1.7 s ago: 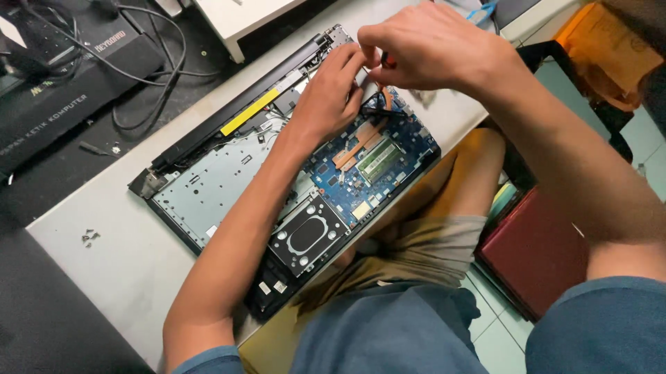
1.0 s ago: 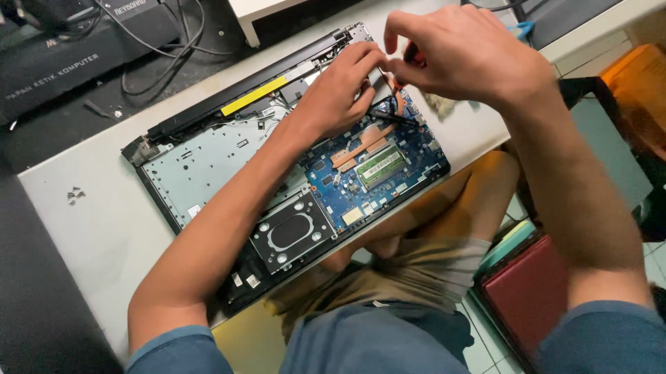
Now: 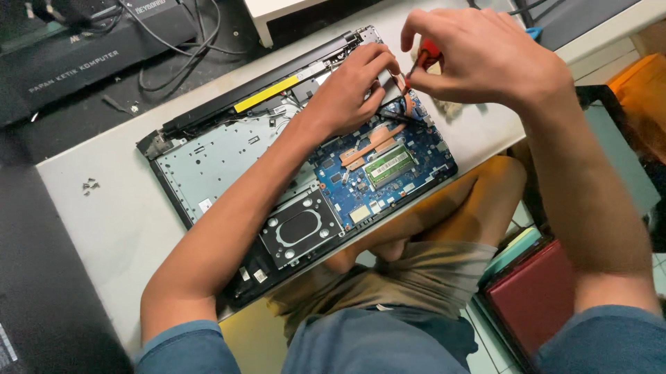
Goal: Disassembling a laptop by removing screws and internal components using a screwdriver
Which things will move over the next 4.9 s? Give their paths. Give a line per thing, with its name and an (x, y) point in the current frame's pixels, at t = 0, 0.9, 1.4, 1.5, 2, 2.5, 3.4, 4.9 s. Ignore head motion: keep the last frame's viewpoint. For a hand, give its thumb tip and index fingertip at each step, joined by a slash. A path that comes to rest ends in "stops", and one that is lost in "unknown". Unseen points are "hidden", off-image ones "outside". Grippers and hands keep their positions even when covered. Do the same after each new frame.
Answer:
orange and black screwdriver: (425, 57) (452, 32) (457, 12) (461, 5) (427, 49) (436, 40) (446, 49) (450, 48)
silver laptop cooling fan: (388, 91) (388, 91) (388, 91) (388, 91) (388, 91) (388, 91) (388, 91) (367, 81)
left hand: (380, 85)/(395, 77) (393, 77)/(396, 75) (384, 44)/(381, 46) (354, 8)/(349, 13) outside outside (388, 100)/(384, 68) (386, 100)/(373, 50)
right hand: (416, 78)/(414, 50) (434, 35)/(449, 20) outside outside (423, 40)/(429, 43) (436, 30)/(442, 32) (450, 22)/(448, 34) (458, 22)/(459, 27)

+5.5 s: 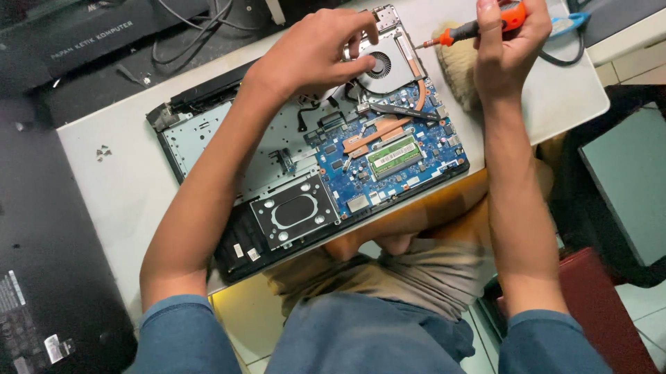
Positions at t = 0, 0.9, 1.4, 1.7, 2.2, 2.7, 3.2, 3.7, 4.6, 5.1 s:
orange and black screwdriver: (476, 28) (472, 26) (471, 27) (472, 27) (472, 27) (472, 27) (473, 27) (472, 28) outside (484, 2)
silver laptop cooling fan: (380, 65) (380, 65) (380, 65) (381, 63) (378, 62) (379, 62) (380, 62) (383, 47) (389, 0) hidden
black tweezers: (404, 111) (383, 102) (334, 166) stops
left hand: (373, 62)/(371, 45) (357, 87)/(357, 90) (396, 78)/(383, 36) (397, 96)/(390, 31) (397, 89)/(387, 31) (383, 79)/(368, 39) (384, 99)/(375, 31) (390, 77)/(368, 33) (365, 2)/outside unknown
right hand: (487, 0)/(496, 19) outside/(493, 29) outside/(489, 16) outside/(489, 15) outside/(489, 20) outside/(490, 13) outside/(489, 13) outside/(488, 13) outside (480, 5)/(490, 6)

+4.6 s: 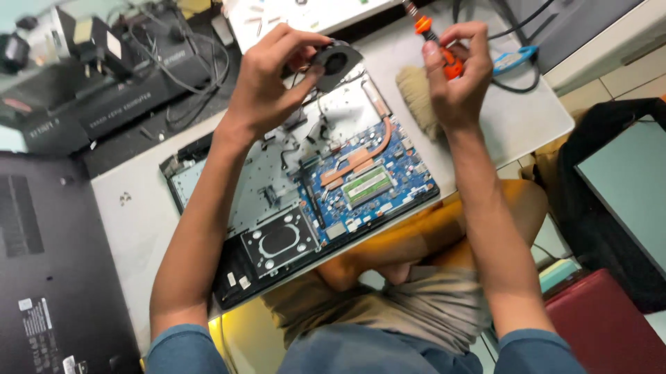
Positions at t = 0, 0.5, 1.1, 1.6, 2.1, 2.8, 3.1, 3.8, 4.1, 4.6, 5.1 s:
orange and black screwdriver: (433, 42) (419, 54) (407, 64) (404, 64) (410, 66) (441, 70) (412, 83) (396, 109) (407, 118) (401, 114) (412, 104)
right hand: (431, 43)/(444, 44) (417, 57)/(425, 56) (405, 67)/(413, 69) (403, 66)/(409, 65) (413, 71)/(416, 61) (420, 61)/(433, 67) (413, 66)/(422, 76) (388, 93)/(403, 87) (401, 101)/(415, 99) (390, 97)/(406, 102) (410, 84)/(422, 87)

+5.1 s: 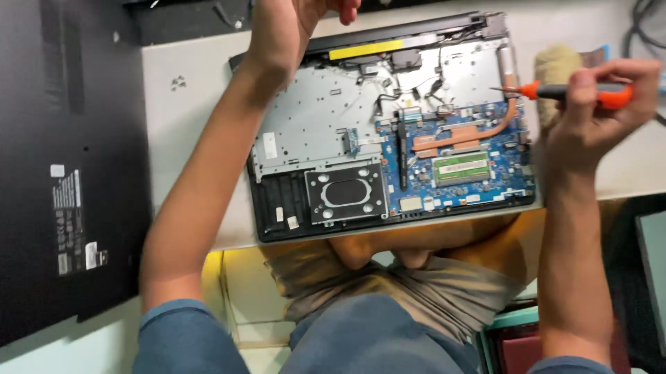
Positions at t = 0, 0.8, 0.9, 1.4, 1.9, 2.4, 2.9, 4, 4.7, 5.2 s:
orange and black screwdriver: (567, 93) (565, 104) (562, 106) (575, 117) (567, 107) (568, 109) (567, 110) (578, 111) (582, 109) (581, 104)
black tweezers: (403, 152) (403, 152) (403, 152) (403, 152) (403, 152) (403, 152) (403, 152) hidden (429, 164) (439, 133)
right hand: (583, 69)/(592, 77) (582, 82)/(593, 86) (579, 84)/(590, 84) (584, 96)/(601, 96) (573, 85)/(589, 87) (576, 86)/(591, 87) (573, 89)/(588, 90) (590, 92)/(604, 89) (597, 88)/(609, 88) (596, 84)/(638, 74)

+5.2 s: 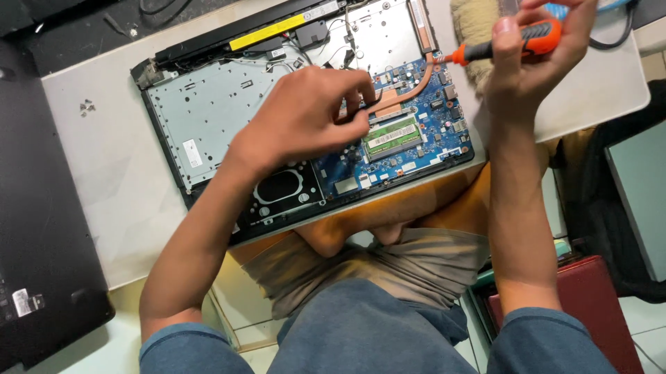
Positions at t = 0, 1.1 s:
orange and black screwdriver: (499, 47) (431, 98)
left hand: (363, 114)/(363, 108) (310, 80)/(295, 71)
right hand: (509, 21)/(549, 1) (419, 101)/(416, 82)

